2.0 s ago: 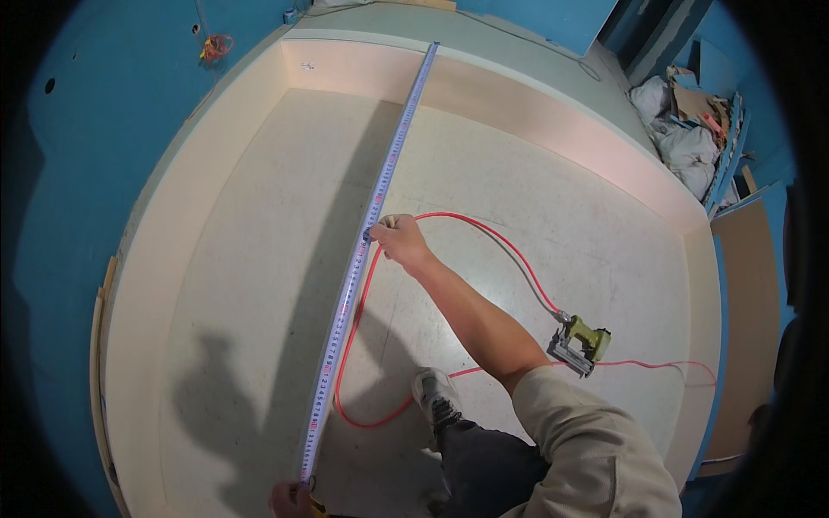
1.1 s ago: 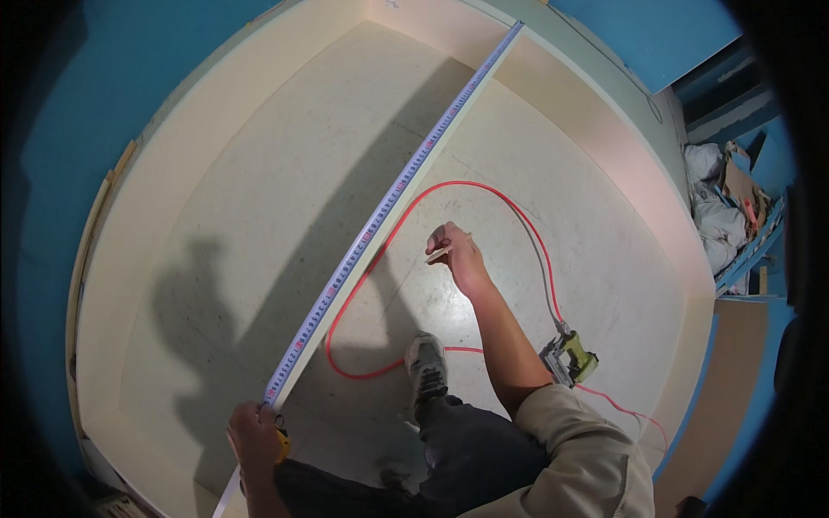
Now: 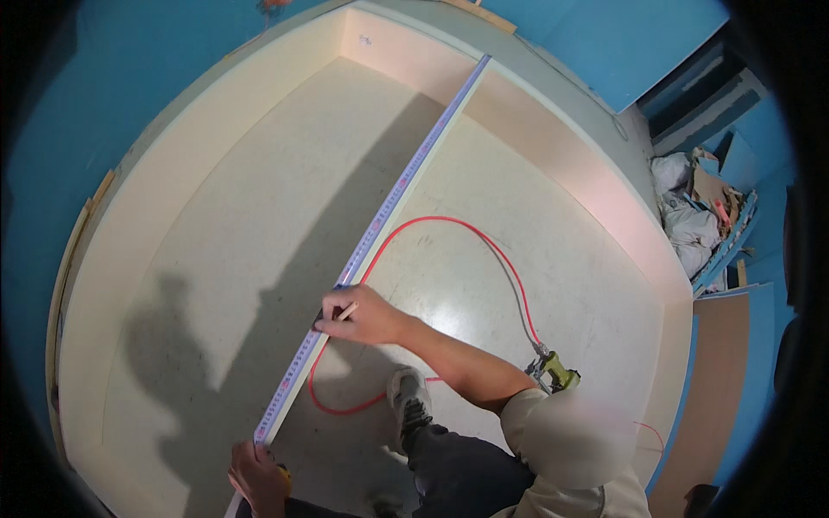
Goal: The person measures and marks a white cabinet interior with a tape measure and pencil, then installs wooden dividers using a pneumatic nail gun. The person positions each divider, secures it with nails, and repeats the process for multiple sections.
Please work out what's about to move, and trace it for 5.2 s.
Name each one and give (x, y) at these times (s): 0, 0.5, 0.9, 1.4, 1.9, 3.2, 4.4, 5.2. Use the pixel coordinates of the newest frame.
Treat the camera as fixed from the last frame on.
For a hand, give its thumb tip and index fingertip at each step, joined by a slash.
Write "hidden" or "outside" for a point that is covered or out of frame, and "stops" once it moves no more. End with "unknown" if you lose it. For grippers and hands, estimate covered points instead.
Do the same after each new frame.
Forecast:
yellow tape measure: (282, 480) (285, 478) (286, 474) (285, 477) (279, 494) (262, 492) (248, 482) (252, 457)
wooden pencil: (343, 315) (348, 313) (352, 309) (357, 311) (401, 286) hidden (417, 290) (624, 312)
left hand: (260, 448)/(259, 452) (258, 447)/(258, 452) (258, 442)/(258, 449) (258, 444)/(258, 450) (270, 463)/(269, 469) (252, 467)/(251, 470) (243, 453)/(240, 459) (250, 427)/(246, 432)
right hand: (320, 329)/(337, 323) (323, 328)/(341, 326) (324, 324)/(340, 323) (331, 324)/(350, 326) (386, 269)/(366, 278) (365, 262)/(357, 283) (401, 278)/(388, 292) (610, 300)/(586, 311)

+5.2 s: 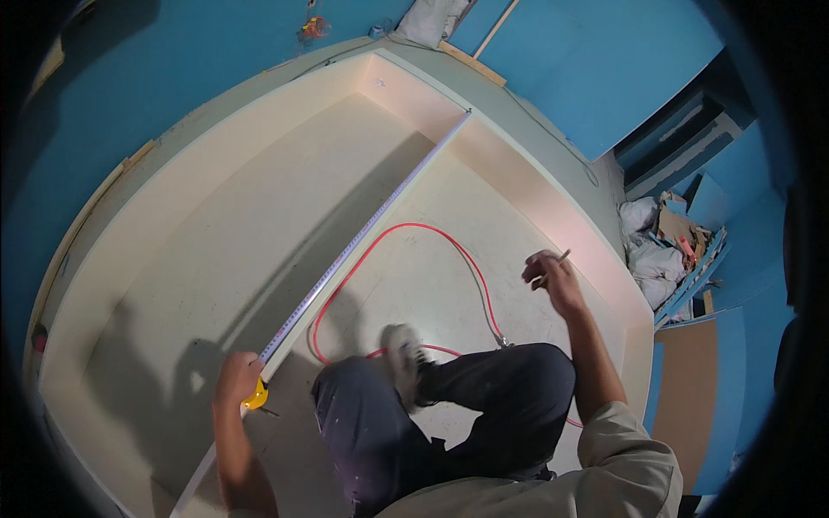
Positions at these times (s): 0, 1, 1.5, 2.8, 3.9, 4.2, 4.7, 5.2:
yellow tape measure: (255, 395) (304, 350) (305, 354) (298, 336) (306, 327) (299, 327) (292, 338) (306, 322)
wooden pencil: (554, 264) (471, 163) (456, 129) (447, 158) hidden hidden hidden hidden
left hand: (260, 363)/(253, 371) (297, 326)/(293, 335) (297, 336)/(294, 342) (294, 321)/(290, 330) (310, 299)/(304, 305) (312, 299)/(305, 303) (305, 312)/(298, 315) (313, 305)/(304, 308)
right hand: (543, 255)/(527, 265) (460, 160)/(459, 171) (445, 126)/(443, 135) (434, 162)/(439, 166) (401, 240)/(399, 239) (384, 309)/(378, 301) (384, 299)/(375, 291) (375, 275)/(368, 273)

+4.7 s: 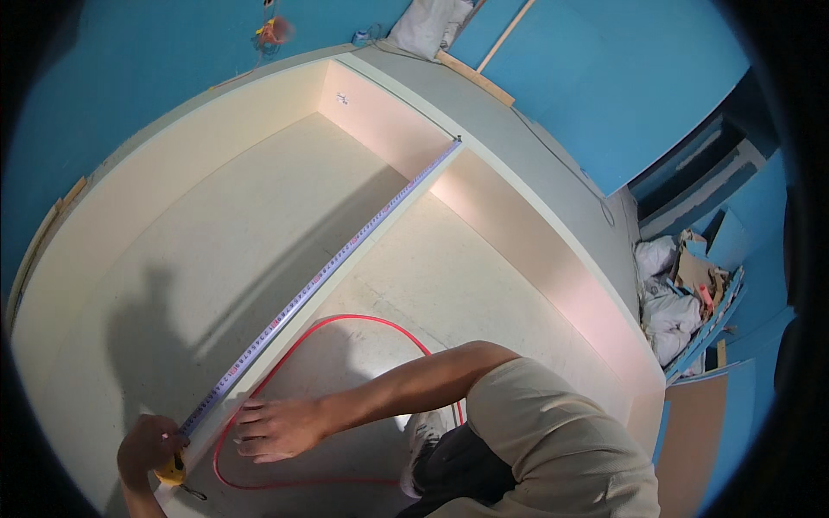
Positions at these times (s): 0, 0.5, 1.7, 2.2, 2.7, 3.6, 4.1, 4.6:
wooden pencil: hidden hidden (285, 360) (263, 381) (268, 382) (275, 366) (275, 366) (264, 365)
right hand: (262, 455)/(248, 446) (253, 419)/(241, 417) (298, 380)/(271, 372) (273, 391)/(249, 380) (275, 390)/(251, 384) (282, 377)/(254, 365) stops

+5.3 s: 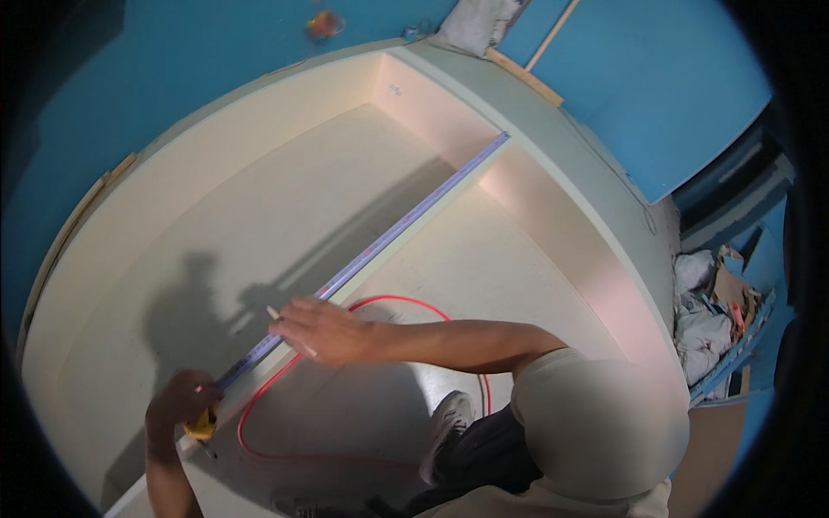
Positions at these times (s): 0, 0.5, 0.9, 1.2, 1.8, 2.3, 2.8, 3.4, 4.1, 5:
yellow tape measure: (199, 422) (205, 428) (168, 465) (168, 469) (178, 472) (179, 473) (178, 472) (177, 472) (176, 472) (150, 451)
wooden pencil: (290, 330) (281, 332) (287, 332) (285, 327) (226, 408) (228, 404) (227, 405) (228, 404) (227, 402) (243, 391)
left hand: (215, 398)/(211, 399) (219, 397)/(216, 401) (177, 440)/(175, 441) (173, 444)/(171, 446) (175, 441)/(176, 442) (176, 441)/(178, 442) (175, 437)/(177, 444) (175, 439)/(177, 445) (174, 439)/(177, 444) (152, 421)/(154, 427)
right hand: (287, 340)/(271, 330) (286, 337)/(276, 338) (289, 335)/(280, 337) (280, 335)/(275, 332) (217, 416)/(216, 410) (215, 412)/(223, 407) (215, 412)/(225, 407) (215, 412)/(225, 408) (215, 414)/(226, 409) (239, 400)/(227, 388)

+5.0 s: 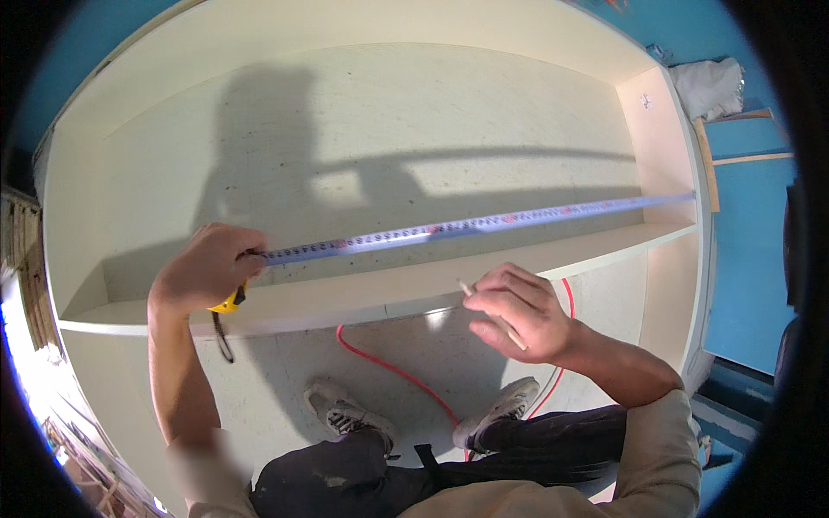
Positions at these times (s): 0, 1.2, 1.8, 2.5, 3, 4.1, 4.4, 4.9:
yellow tape measure: (228, 299) (198, 277) (95, 144) (158, 142) (311, 73) (240, 33) (244, 40) (250, 51)
wooden pencil: (494, 316) (456, 269) (500, 252) (565, 222) (494, 79) (510, 53) (512, 53) outside
left hand: (261, 260)/(256, 267) (217, 250)/(212, 257) (144, 93)/(139, 102) (196, 111)/(189, 128) (343, 54)/(333, 67) (252, 26)/(242, 32) (260, 25)/(255, 32) (266, 22)/(261, 28)
right hand: (469, 318)/(472, 299) (450, 267)/(454, 265) (499, 249)/(507, 250) (554, 210)/(542, 206) (505, 57)/(489, 59) (515, 27)/(507, 32) (513, 25)/(503, 32) outside

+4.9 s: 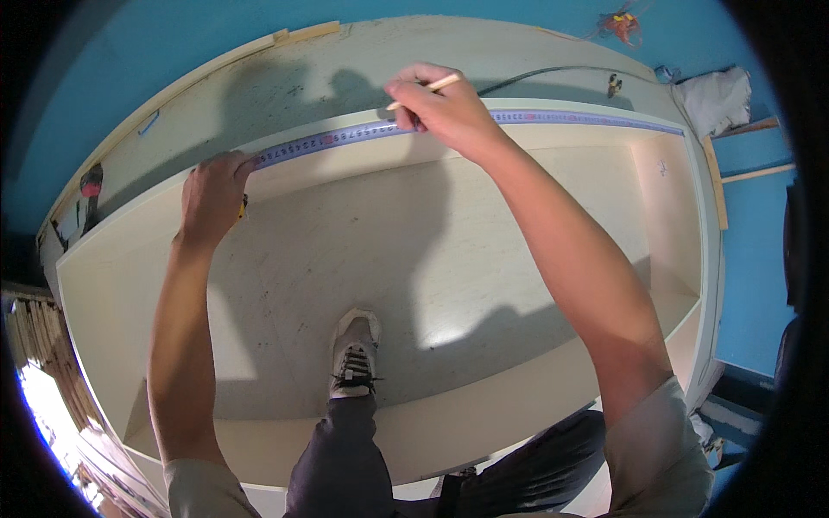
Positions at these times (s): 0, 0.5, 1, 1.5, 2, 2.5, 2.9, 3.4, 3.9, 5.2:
yellow tape measure: (240, 206) (244, 206) (243, 205) (243, 203) (356, 341) (401, 374) (452, 366) (574, 344) (604, 397) (710, 471)
wooden pencil: (425, 91) (356, 99) (355, 97) (363, 94) (538, 324) hidden hidden hidden hidden hidden
left hand: (248, 163)/(244, 166) (247, 163)/(244, 168) (249, 161)/(244, 167) (252, 163)/(246, 169) (391, 316)/(387, 321) (427, 338)/(422, 347) (462, 336)/(459, 339) (468, 337)/(469, 322) (398, 363)/(391, 353) (642, 459)/(653, 442)
right hand: (390, 91)/(393, 105) (333, 112)/(342, 118) (330, 110)/(345, 115) (338, 108)/(348, 116) (512, 313)/(508, 322) (435, 347)/(419, 339) (449, 352)/(434, 333) (602, 328)/(575, 317) (612, 387)/(604, 388) unknown

